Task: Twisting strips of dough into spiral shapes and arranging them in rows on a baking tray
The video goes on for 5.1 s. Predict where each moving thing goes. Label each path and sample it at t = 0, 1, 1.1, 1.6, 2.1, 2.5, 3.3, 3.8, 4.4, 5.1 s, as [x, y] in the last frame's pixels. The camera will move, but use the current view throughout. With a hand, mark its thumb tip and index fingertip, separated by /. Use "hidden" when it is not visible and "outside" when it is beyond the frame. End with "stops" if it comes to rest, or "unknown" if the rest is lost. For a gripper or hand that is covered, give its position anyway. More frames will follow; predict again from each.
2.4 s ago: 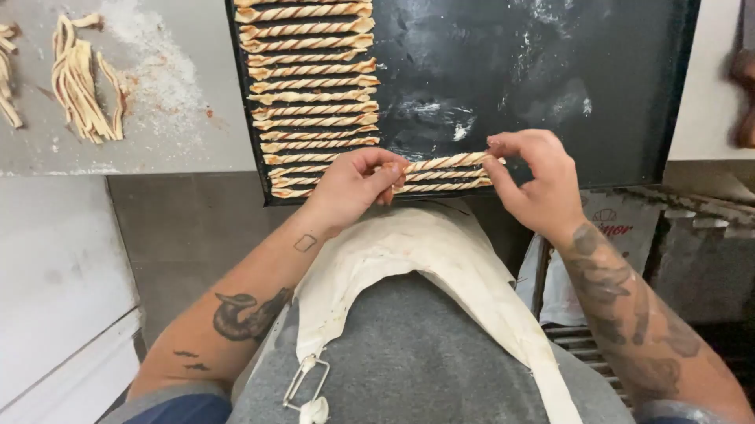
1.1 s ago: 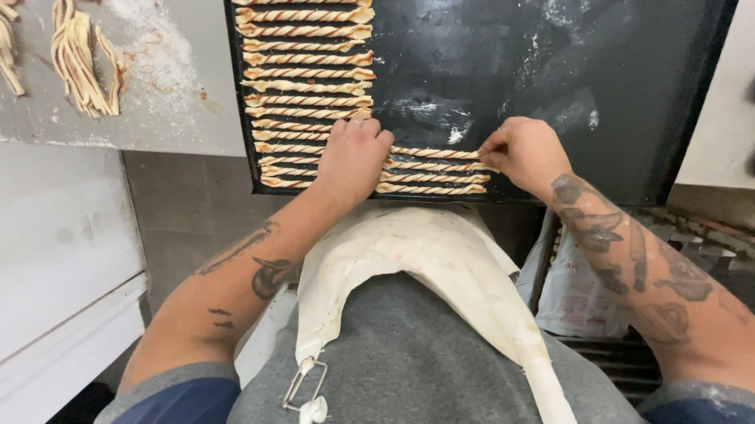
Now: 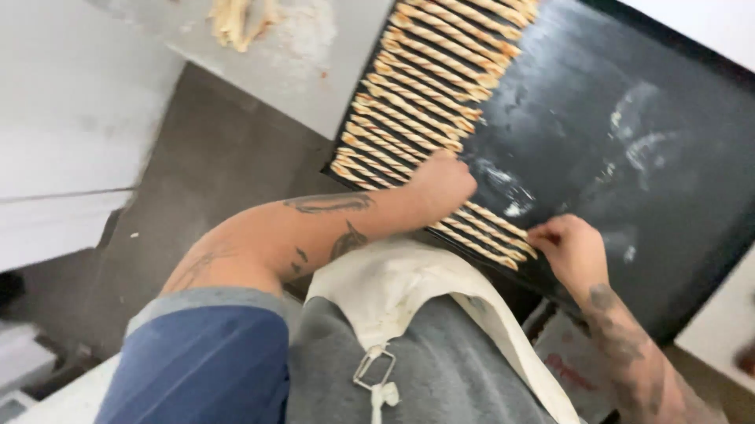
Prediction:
dough strip: [495, 220] [493, 211] [493, 211] [503, 216] [487, 207] [468, 202] [474, 203] [491, 220] stops
dough strip: hidden hidden hidden hidden hidden hidden hidden outside outside [332, 122]
left hand: [463, 187]/[458, 195] [396, 155]/[409, 147] [432, 175]/[447, 171] [455, 195]/[452, 192] [453, 193]/[456, 198] [455, 192]/[455, 180] [437, 202]/[450, 203] outside outside [299, 117]/[327, 138]
right hand: [530, 241]/[532, 236] [514, 259]/[525, 251] [519, 258]/[530, 249] [547, 255]/[551, 248] [506, 219]/[513, 206] [485, 213]/[480, 211] [495, 216]/[492, 206] [478, 222]/[485, 217] [327, 148]/[332, 132] [379, 138]/[362, 104]

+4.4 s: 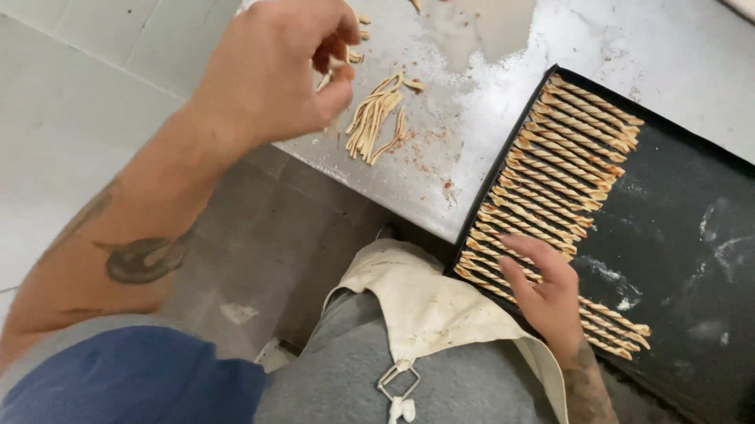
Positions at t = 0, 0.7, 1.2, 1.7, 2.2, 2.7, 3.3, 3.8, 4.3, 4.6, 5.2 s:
dough strip: [329, 73] [542, 244] [712, 330] [724, 341] [711, 331] [627, 294] [607, 290] [594, 288] [601, 289] stops
left hand: [335, 73]/[345, 51] [496, 236]/[510, 251] [647, 333]/[654, 366] [667, 330]/[667, 312] [636, 316]/[636, 326] [588, 275]/[591, 269] [573, 275]/[574, 275] [560, 268]/[557, 273] [572, 272]/[574, 267] [575, 286]/[578, 284] [548, 291]/[581, 288]
right hand: [504, 258]/[504, 242] [604, 264]/[593, 237] [711, 328]/outside outside outside [655, 316]/[660, 304] [637, 308]/[635, 304] [626, 305]/[628, 300] [631, 307]/[632, 300] [630, 307]/[630, 302] [646, 309]/[636, 305]

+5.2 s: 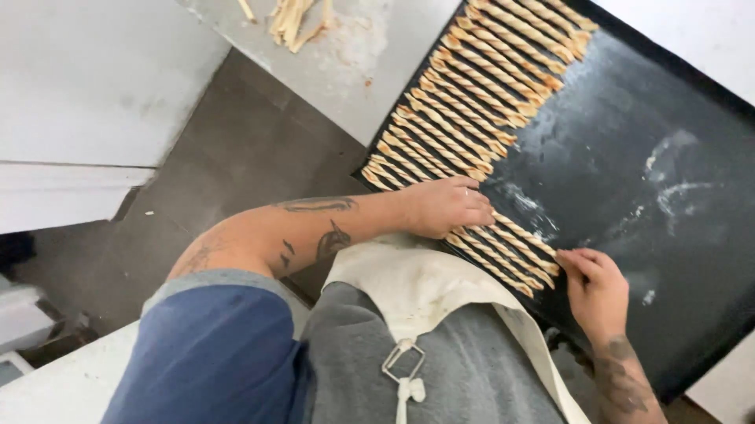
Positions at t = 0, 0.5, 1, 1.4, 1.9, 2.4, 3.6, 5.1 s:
dough strip: [247, 9] [247, 9] outside outside [385, 143] [526, 221] [547, 229] [530, 227]
left hand: [459, 222]/[493, 223] [295, 15]/outside outside outside [382, 132]/[394, 163] [491, 214]/[489, 251] [503, 215]/[512, 207] [492, 204]/[491, 202]
right hand: [567, 260]/[560, 256] [543, 273]/[557, 270] [478, 266]/[491, 264] [355, 125]/[372, 81] [446, 153]/[433, 129] [538, 237]/[626, 182] [592, 256]/[606, 241] [566, 253]/[566, 246]

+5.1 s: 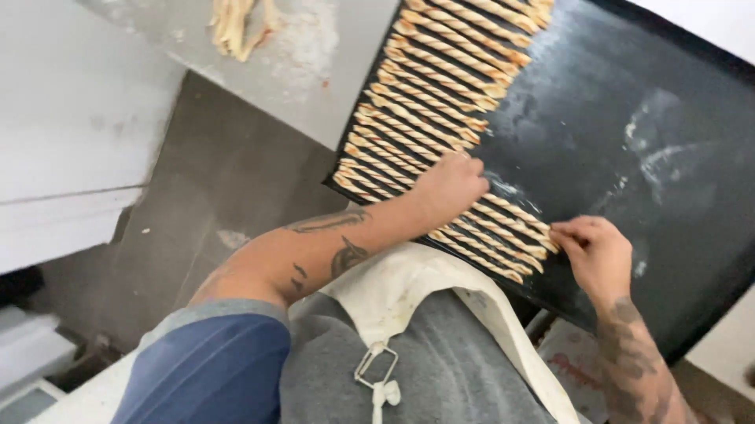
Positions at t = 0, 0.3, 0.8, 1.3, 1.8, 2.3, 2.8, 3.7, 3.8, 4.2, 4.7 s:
dough strip: hidden hidden outside outside [298, 110] [548, 243] [591, 259] [542, 200] [533, 201] [519, 195] [514, 193]
left hand: [473, 194]/[471, 192] [419, 162]/[447, 156] outside outside [126, 50]/outside [500, 213]/[512, 226] [536, 253]/[542, 267] [497, 183]/[503, 184] [493, 183]/[499, 177] [477, 177]/[483, 176] [468, 170]/[470, 176]
right hand: [555, 234]/[554, 227] [583, 239]/[583, 225] [524, 258]/[528, 253] [464, 226]/[474, 214] [344, 151]/[342, 113] [622, 225]/[608, 214] [646, 267]/[664, 241] [575, 216]/[604, 186] [562, 220]/[574, 200] [554, 218]/[558, 208] [556, 222]/[554, 214]

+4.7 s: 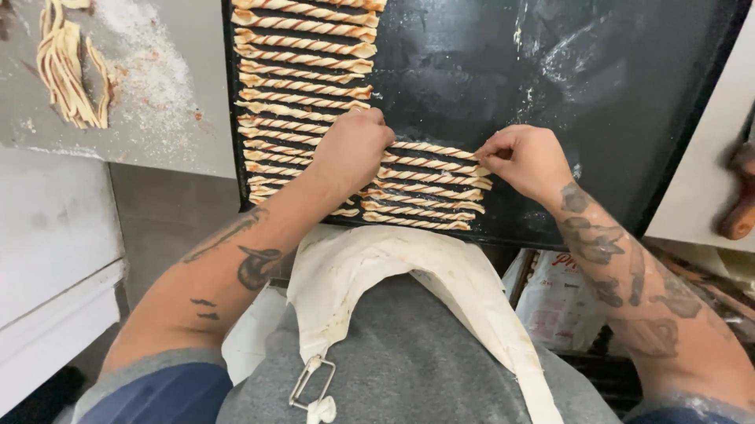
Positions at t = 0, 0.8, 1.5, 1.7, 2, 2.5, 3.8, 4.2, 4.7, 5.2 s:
dough strip: hidden hidden outside [22, 3] outside [96, 213] [427, 231] [432, 215] [434, 149] [440, 134]
left hand: [379, 143]/[384, 147] [389, 134]/[394, 137] [36, 24]/[0, 26] [25, 15]/[11, 20] outside outside/[62, 181] [368, 227]/[374, 206] [368, 212]/[381, 212] [383, 146]/[390, 133] [387, 129]/[396, 131]
right hand: [484, 160]/[480, 153] [492, 152]/[490, 148] [476, 206]/[483, 200] [456, 210]/[464, 205] [384, 197]/[387, 186] [183, 218]/[164, 186] [496, 207]/[490, 185] [484, 189]/[487, 168] [484, 154]/[481, 140] [486, 140]/[488, 134]

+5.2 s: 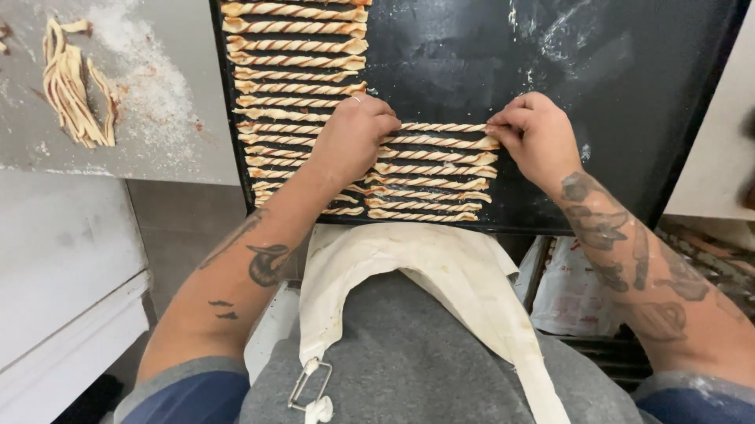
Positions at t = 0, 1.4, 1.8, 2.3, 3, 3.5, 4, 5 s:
dough strip: [441, 127] [418, 140] stops
dough strip: hidden hidden outside outside [305, 220] [385, 201] [409, 212] [434, 207]
left hand: [388, 126]/[397, 127] [15, 63]/[17, 54] outside outside [294, 204]/[330, 202] [346, 216]/[371, 230] [363, 213]/[376, 231] [370, 208]/[381, 190]
right hand: [491, 129]/[492, 122] [511, 175]/[515, 166] [463, 198]/[469, 191] [252, 184]/[242, 165] [321, 196]/[309, 186] [414, 187]/[397, 158] [476, 245]/[429, 185] [512, 182]/[488, 180]

